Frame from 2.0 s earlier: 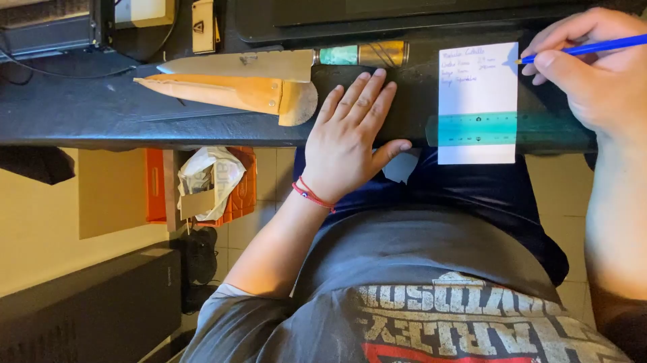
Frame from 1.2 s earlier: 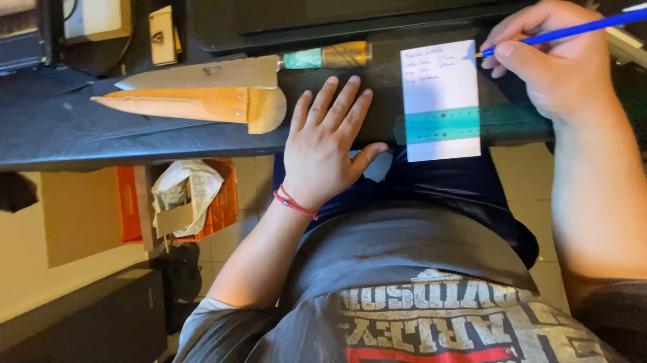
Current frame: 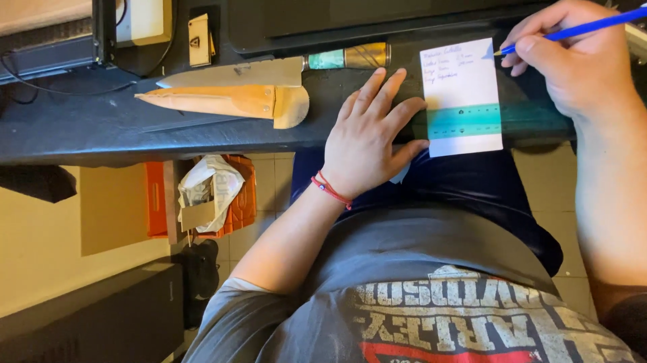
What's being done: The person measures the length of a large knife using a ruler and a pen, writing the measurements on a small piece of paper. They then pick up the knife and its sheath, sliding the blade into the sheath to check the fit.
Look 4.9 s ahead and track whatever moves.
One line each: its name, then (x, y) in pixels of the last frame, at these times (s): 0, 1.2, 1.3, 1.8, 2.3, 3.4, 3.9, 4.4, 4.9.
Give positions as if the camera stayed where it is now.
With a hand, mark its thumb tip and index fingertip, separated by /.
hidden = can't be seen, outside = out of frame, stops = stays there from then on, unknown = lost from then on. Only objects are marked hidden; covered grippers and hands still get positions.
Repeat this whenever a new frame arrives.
blue ballpoint pen: (576, 30) (611, 54) (613, 70) (545, 128) (531, 108) (500, 88) stops
translucent green ruler: (501, 119) (501, 119) (501, 115) (481, 104) (417, 84) (406, 69) stops
left hand: (426, 141)/(418, 105) (430, 138)/(422, 102) (426, 134)/(419, 99) (400, 126)/(392, 86) (332, 109)/(313, 77) (310, 83)/(294, 68) (310, 83)/(294, 65) stops
right hand: (515, 41)/(517, 39) (599, 26)/(542, 46) (614, 55)/(562, 47) (501, 137)/(507, 82) (482, 115)/(483, 63) (455, 91)/(462, 48) stops

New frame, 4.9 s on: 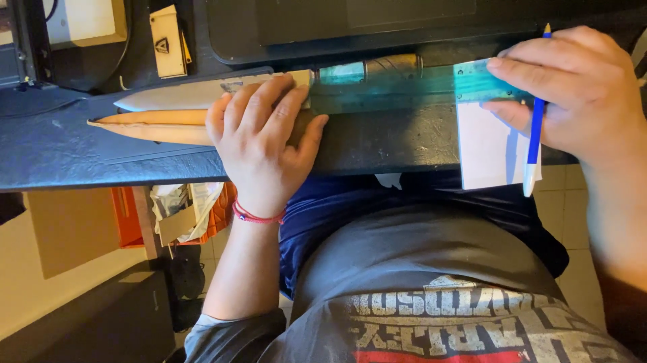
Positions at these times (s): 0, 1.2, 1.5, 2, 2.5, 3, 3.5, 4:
blue ballpoint pen: (538, 111) (607, 164) (644, 161) outside outside (630, 168) (559, 147) (567, 108)
translucent green ruler: (431, 86) (495, 143) (520, 132) (541, 136) (553, 118) (512, 123) (450, 111) (438, 87)
left hand: (320, 107)/(305, 90) (394, 171)/(374, 151) (424, 157)/(412, 141) (450, 163)/(437, 145) (460, 148)/(452, 131) (412, 162)/(404, 156) (353, 137)/(345, 140) (328, 102)/(317, 106)
right hand: (482, 105)/(494, 67) (543, 164)/(556, 126) (580, 150)/(597, 109) (605, 146)/(613, 111) (625, 127)/(625, 103) (611, 109)/(584, 108) (509, 137)/(519, 105) (521, 100)/(531, 49)

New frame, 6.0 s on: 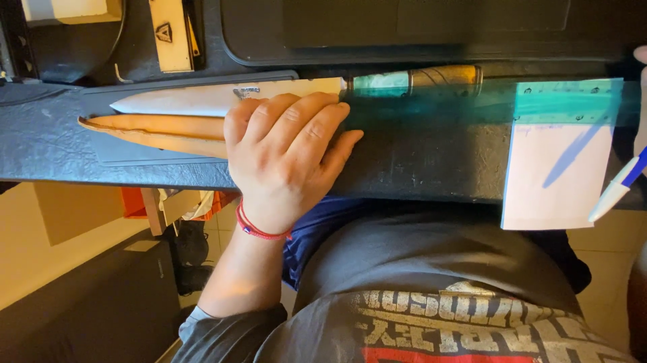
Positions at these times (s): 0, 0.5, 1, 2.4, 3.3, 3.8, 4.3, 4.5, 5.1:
blue ballpoint pen: hidden hidden outside (637, 123) outside outside outside stops
translucent green ruler: (495, 102) (494, 97) (501, 91) (497, 106) (507, 171) stops
left hand: (361, 120)/(342, 107) (363, 115)/(346, 103) (372, 104)/(354, 98) (373, 127)/(350, 130) (358, 121)/(349, 133) (351, 114)/(345, 129) (356, 116)/(345, 128) (350, 117)/(346, 130) (349, 117)/(344, 129)

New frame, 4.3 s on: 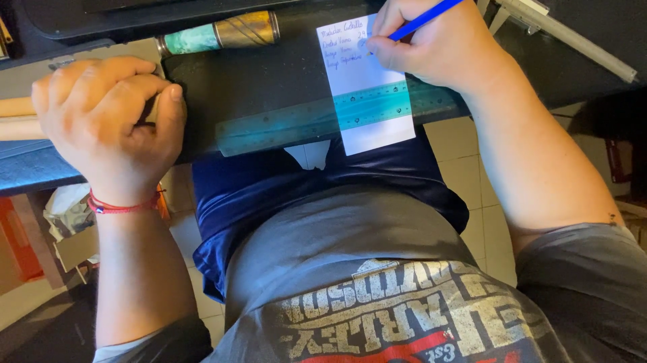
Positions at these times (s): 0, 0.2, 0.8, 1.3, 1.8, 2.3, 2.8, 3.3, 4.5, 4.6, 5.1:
blue ballpoint pen: (427, 17) (426, 18) (426, 16) (429, 11) (428, 15) (432, 10) (432, 12) (432, 13) (438, 9) (438, 10) outside
right hand: (371, 45)/(380, 51) (371, 47)/(381, 51) (371, 42)/(379, 46) (376, 39)/(385, 46) (371, 42)/(382, 46) (375, 39)/(387, 45) (377, 38)/(390, 47) (378, 37)/(391, 46) (385, 35)/(402, 42) (384, 38)/(404, 42) outside/(438, 19)

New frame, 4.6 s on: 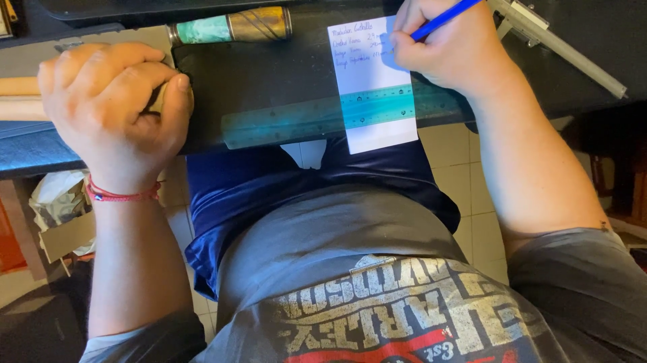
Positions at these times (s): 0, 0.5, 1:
blue ballpoint pen: (446, 16) outside (467, 137)
left hand: (177, 63)/(175, 78) (175, 68)/(173, 80) (164, 74)/(156, 75)
right hand: (392, 41)/(412, 45) outside/(446, 25) (438, 129)/(439, 106)

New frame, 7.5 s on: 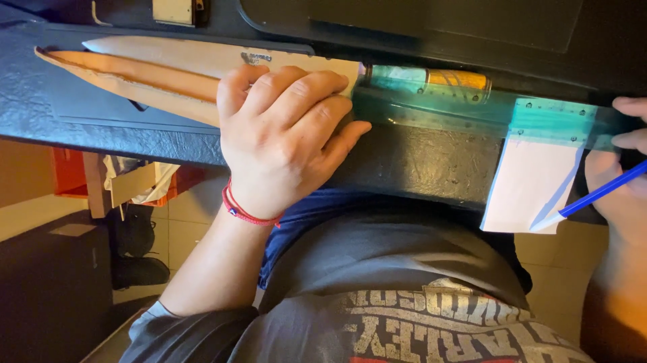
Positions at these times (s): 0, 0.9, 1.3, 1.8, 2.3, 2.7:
blue ballpoint pen: hidden (627, 160) (612, 164) (604, 157) (599, 142) (595, 148)
translucent green ruler: (490, 114) (499, 111) (497, 118) (498, 121) (497, 119) (473, 102)
left hand: (371, 106)/(342, 109) (378, 112)/(347, 109) (375, 117)/(352, 116) (370, 117)/(354, 117) (377, 119)/(363, 120) (373, 120)/(369, 126)

